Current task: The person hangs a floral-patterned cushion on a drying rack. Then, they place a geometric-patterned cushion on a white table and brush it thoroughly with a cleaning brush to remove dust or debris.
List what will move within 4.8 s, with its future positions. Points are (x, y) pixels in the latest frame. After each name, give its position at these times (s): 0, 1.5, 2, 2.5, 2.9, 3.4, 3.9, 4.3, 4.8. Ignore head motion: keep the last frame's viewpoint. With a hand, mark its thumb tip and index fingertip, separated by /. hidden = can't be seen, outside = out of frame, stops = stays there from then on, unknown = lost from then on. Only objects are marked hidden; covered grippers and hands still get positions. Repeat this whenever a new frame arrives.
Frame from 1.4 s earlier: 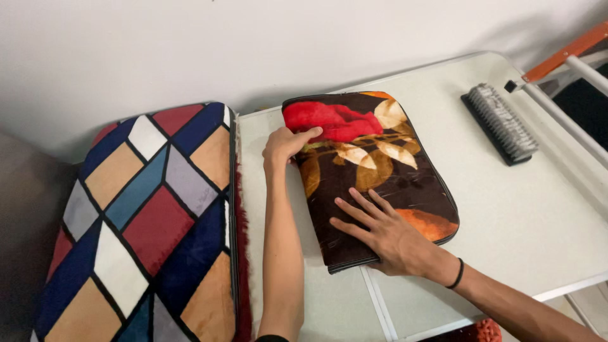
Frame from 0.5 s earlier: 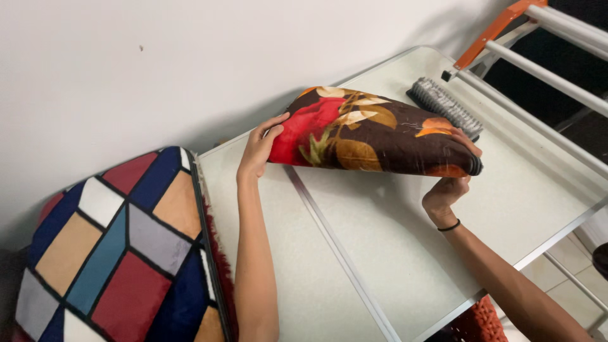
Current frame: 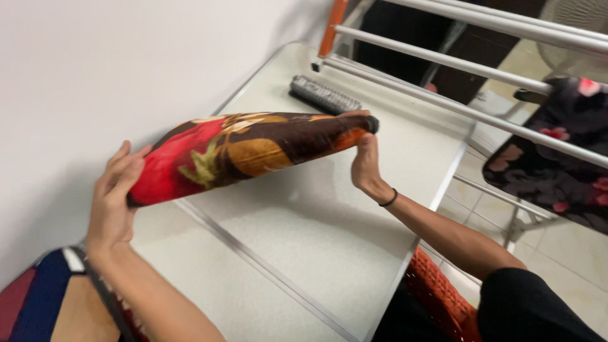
brown floral cushion mat: (252, 150) outside outside outside outside outside outside outside outside
left hand: (144, 162)/(148, 149) outside outside outside outside outside outside outside outside

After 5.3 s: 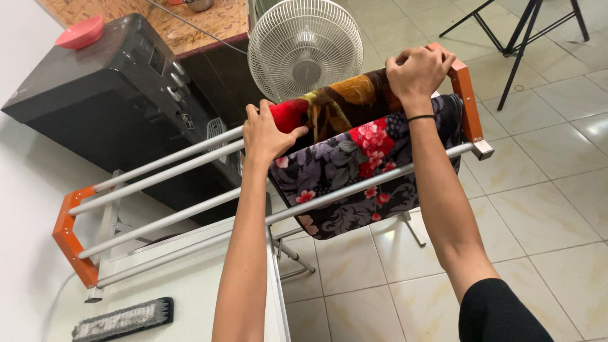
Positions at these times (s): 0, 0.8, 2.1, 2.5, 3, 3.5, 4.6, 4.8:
brown floral cushion mat: (342, 107) (339, 110) (353, 106) (348, 107) (360, 118) hidden hidden hidden
left hand: (304, 132)/(267, 106) (286, 144)/(264, 121) (348, 170)/(319, 92) (345, 161)/(315, 90) (252, 148)/(208, 124) (2, 334)/outside unknown
right hand: (395, 56)/(401, 61) (408, 45)/(412, 60) (390, 58)/(393, 61) (368, 74)/(376, 73) (232, 115)/(235, 104) (16, 307)/(7, 285) outside outside

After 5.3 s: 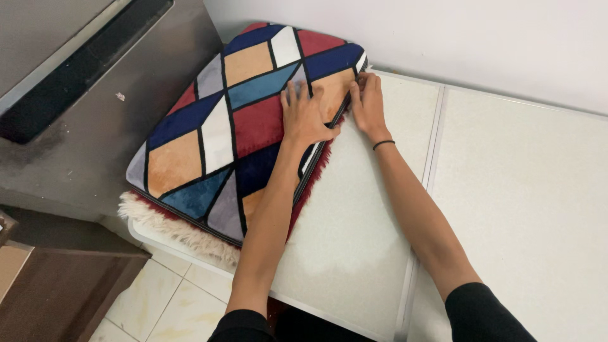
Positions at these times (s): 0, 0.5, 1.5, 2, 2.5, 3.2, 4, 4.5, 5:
geometric-patterned cushion mat: (245, 128) (240, 130) (242, 132) (265, 129) (437, 137) (597, 224) (561, 202) (559, 188) (549, 212)
left hand: (336, 130)/(318, 84) (336, 125)/(314, 85) (327, 106)/(317, 84) (356, 92)/(354, 63) (510, 222)/(560, 175) (522, 221)/(522, 147) (451, 138)/(432, 95) (452, 128)/(428, 84) (452, 129)/(428, 89)
right hand: (353, 83)/(358, 76) (341, 95)/(351, 84) (336, 105)/(335, 92) (333, 113)/(334, 92) (443, 160)/(446, 145) outside outside outside outside

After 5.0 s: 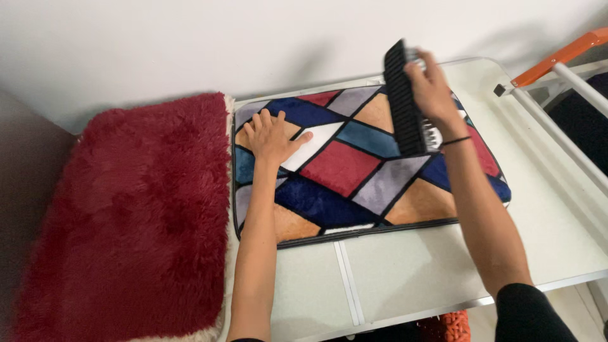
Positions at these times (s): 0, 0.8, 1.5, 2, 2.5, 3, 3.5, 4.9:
black cleaning brush with gray bristles: (407, 98) (316, 129) (318, 132) (320, 131) (331, 121) (369, 104) (448, 95) (413, 90)
left hand: (311, 138)/(281, 114) (293, 129)/(278, 110) (293, 129)/(278, 107) (298, 126)/(279, 103) (300, 126)/(282, 107) (300, 127)/(282, 108) (299, 127)/(282, 109) (293, 120)/(283, 105)
right hand: (408, 64)/(412, 48) (325, 102)/(311, 102) (310, 133)/(303, 111) (310, 151)/(304, 106) (325, 125)/(316, 91) (362, 104)/(363, 77) (439, 93)/(447, 70) (400, 86)/(420, 69)

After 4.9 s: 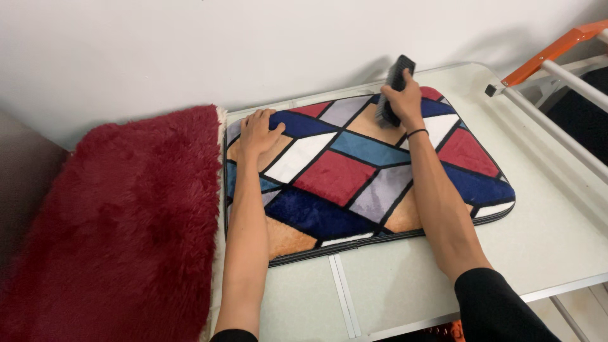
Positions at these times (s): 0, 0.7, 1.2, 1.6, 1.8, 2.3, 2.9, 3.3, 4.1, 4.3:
black cleaning brush with gray bristles: (394, 90) (391, 96) (324, 112) (323, 117) (317, 116) (231, 120) (289, 102) (340, 128) (331, 115) (339, 118)
left hand: (282, 126)/(273, 112) (297, 112)/(291, 105) (326, 105)/(301, 97) (334, 121)/(328, 97) (326, 120)/(322, 97) (246, 121)/(225, 101) (289, 102)/(279, 74) (349, 125)/(345, 105) (286, 114)/(280, 108) (285, 114)/(279, 107)
right hand: (384, 89)/(403, 73) (400, 78)/(416, 65) (344, 104)/(331, 89) (335, 129)/(332, 109) (352, 112)/(351, 98) (383, 104)/(396, 97) (385, 104)/(397, 94) (366, 96)/(368, 71) (351, 109)/(352, 100) (357, 114)/(357, 109)

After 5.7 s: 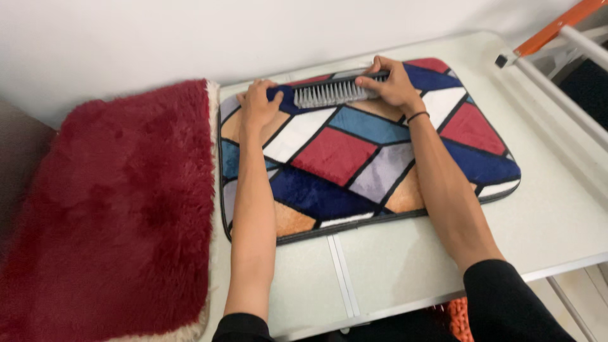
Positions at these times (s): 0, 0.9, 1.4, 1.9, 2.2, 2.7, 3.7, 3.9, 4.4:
black cleaning brush with gray bristles: (337, 91) (437, 22) (352, 81) (442, 39) (431, 21) (360, 66) (379, 39) (351, 68) (428, 44)
right hand: (358, 81)/(376, 78) (444, 36)/(454, 51) (377, 68)/(398, 71) (451, 47)/(466, 54) (444, 33)/(455, 44) (386, 66)/(399, 63) (398, 52)/(415, 49) (374, 69)/(389, 62) (440, 56)/(455, 58)

